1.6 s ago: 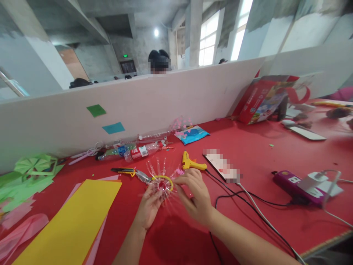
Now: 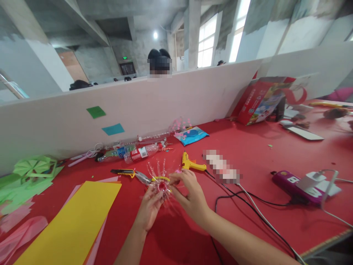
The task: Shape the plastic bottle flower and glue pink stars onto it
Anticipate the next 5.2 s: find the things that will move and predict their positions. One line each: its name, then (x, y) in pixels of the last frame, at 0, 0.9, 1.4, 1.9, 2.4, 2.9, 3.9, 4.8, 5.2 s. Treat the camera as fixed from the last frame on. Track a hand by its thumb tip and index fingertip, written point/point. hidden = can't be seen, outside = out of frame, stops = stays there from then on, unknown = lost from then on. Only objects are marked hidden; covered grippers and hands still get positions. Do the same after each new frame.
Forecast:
left hand: (164, 191)/(161, 183) (163, 191)/(158, 183) (164, 193)/(157, 182) (161, 192)/(159, 185) (155, 188)/(156, 187) (156, 189)/(158, 188) (156, 188)/(158, 188) (157, 189)/(160, 195) (158, 190)/(161, 194)
right hand: (172, 184)/(169, 183) (174, 185)/(168, 181) (172, 185)/(167, 180) (184, 172)/(179, 172) (178, 183)/(171, 182) (175, 183)/(172, 184) (172, 183)/(168, 183) (170, 190)/(167, 194) (172, 187)/(168, 184)

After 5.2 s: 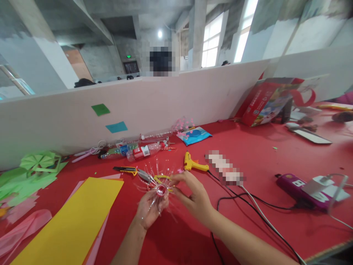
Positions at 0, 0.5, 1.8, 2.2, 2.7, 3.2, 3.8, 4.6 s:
clear plastic bottle flower: (161, 190) (160, 192) (149, 185) stops
left hand: (160, 188)/(163, 193) (158, 189)/(165, 189) (148, 184)/(149, 186) (149, 184)/(150, 186) (149, 185)/(147, 187) (148, 185)/(148, 185) stops
right hand: (174, 186)/(170, 182) (184, 181)/(177, 180) (161, 178)/(156, 183) (159, 180)/(153, 180) (157, 184)/(150, 183) (156, 186)/(153, 190) (153, 190)/(153, 194) (151, 191)/(154, 196)

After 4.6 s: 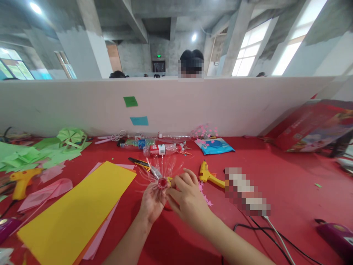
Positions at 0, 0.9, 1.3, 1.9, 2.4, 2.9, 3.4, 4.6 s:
clear plastic bottle flower: (163, 183) (163, 184) (161, 184) (164, 188) (163, 189) (160, 188) (162, 190) (162, 190)
left hand: (159, 183)/(160, 182) (159, 184)/(158, 184) (159, 183)/(161, 181) (165, 185)/(166, 190) (164, 183)/(163, 188) (162, 180)/(161, 190) (163, 180)/(164, 188) (163, 181)/(163, 188)
right hand: (167, 192)/(168, 198) (169, 189)/(170, 194) (185, 178)/(183, 184) (184, 178)/(180, 181) (173, 192)/(171, 193) (171, 200)/(177, 205) (172, 196)/(171, 197) (174, 194)/(169, 190)

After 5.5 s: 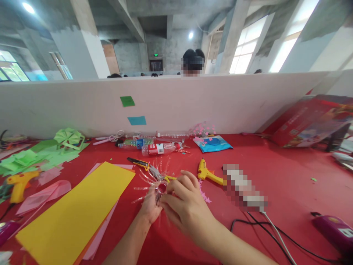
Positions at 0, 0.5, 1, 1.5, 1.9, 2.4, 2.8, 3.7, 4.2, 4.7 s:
right hand: (163, 200)/(161, 204) (162, 202)/(160, 207) (166, 201)/(161, 205) (176, 190)/(171, 195) (170, 195)/(166, 199) (168, 195)/(163, 198) (164, 202)/(160, 206) (165, 199)/(160, 208) (164, 203)/(160, 213) (167, 197)/(157, 197)

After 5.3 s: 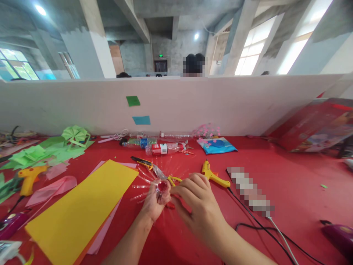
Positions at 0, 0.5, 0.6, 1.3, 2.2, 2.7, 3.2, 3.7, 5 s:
clear plastic bottle flower: (163, 187) (162, 187) (162, 186) (161, 183) (161, 184) (160, 185) (163, 186) (165, 188) (167, 178)
right hand: (176, 193)/(171, 199) (169, 195)/(167, 200) (170, 194)/(169, 200) (168, 204)/(166, 211) (169, 199)/(168, 203) (173, 196)/(171, 198) (185, 180)/(183, 185) (182, 184)/(179, 186) (179, 192)/(175, 195)

